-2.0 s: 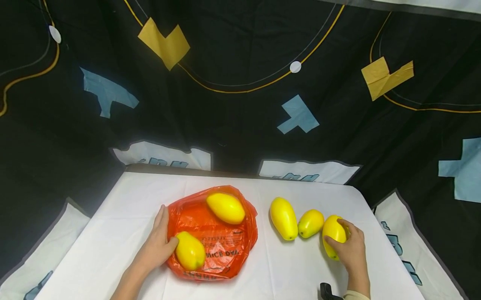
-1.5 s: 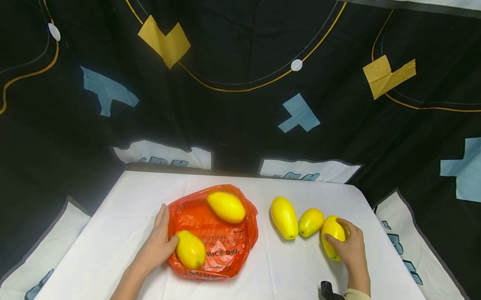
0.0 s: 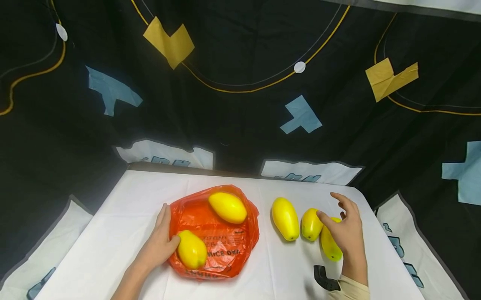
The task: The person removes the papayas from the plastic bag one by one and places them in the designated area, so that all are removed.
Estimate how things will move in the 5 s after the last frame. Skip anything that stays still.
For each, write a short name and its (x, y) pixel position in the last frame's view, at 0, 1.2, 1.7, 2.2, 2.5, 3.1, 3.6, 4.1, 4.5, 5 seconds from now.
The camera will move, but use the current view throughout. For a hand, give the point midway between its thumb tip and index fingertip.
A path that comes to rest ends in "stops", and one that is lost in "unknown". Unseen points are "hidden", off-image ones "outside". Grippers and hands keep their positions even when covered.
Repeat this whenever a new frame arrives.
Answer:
right hand: (317, 202) (274, 188) (258, 185) (244, 188) (236, 190) (223, 196) (217, 199) (217, 204) (214, 210) (213, 214)

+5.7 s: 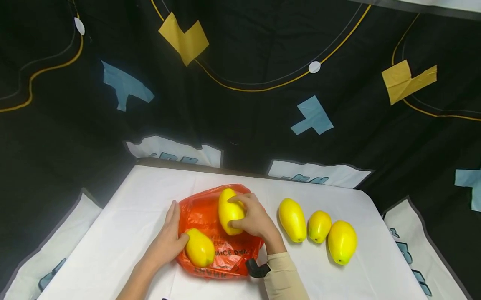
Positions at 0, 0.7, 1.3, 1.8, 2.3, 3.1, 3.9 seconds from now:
long yellow papaya: (232, 212) (244, 212) (263, 211) (275, 218) (281, 231) (286, 251) (288, 254)
right hand: (223, 212) (237, 213) (256, 213) (268, 221) (273, 234) (278, 252) (278, 254)

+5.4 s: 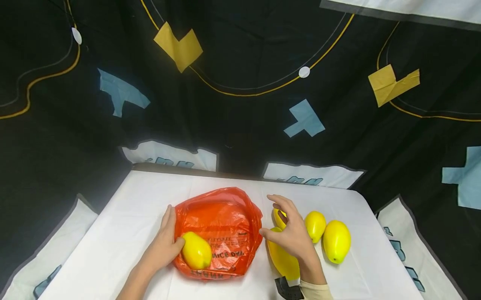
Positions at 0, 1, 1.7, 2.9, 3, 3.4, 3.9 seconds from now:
pear-shaped yellow papaya: (196, 251) (196, 251) (196, 251) (197, 252) (197, 252) (199, 251) (206, 246)
right hand: (258, 213) (220, 215) (200, 223) (180, 250) (180, 249) (183, 247) (192, 241)

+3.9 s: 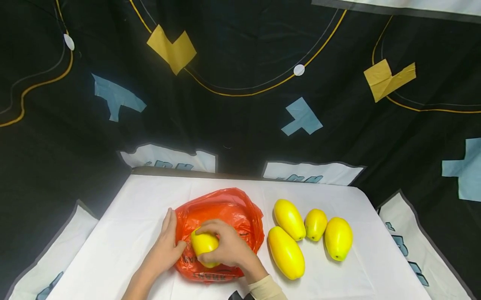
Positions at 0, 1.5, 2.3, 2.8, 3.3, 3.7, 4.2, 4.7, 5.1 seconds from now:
pear-shaped yellow papaya: (206, 247) (251, 230) (275, 231) (290, 236) (305, 240) (314, 247) (319, 254) (321, 260) (319, 266)
right hand: (192, 244) (238, 225) (263, 224) (277, 227) (291, 231) (300, 236) (305, 242) (308, 249) (306, 255)

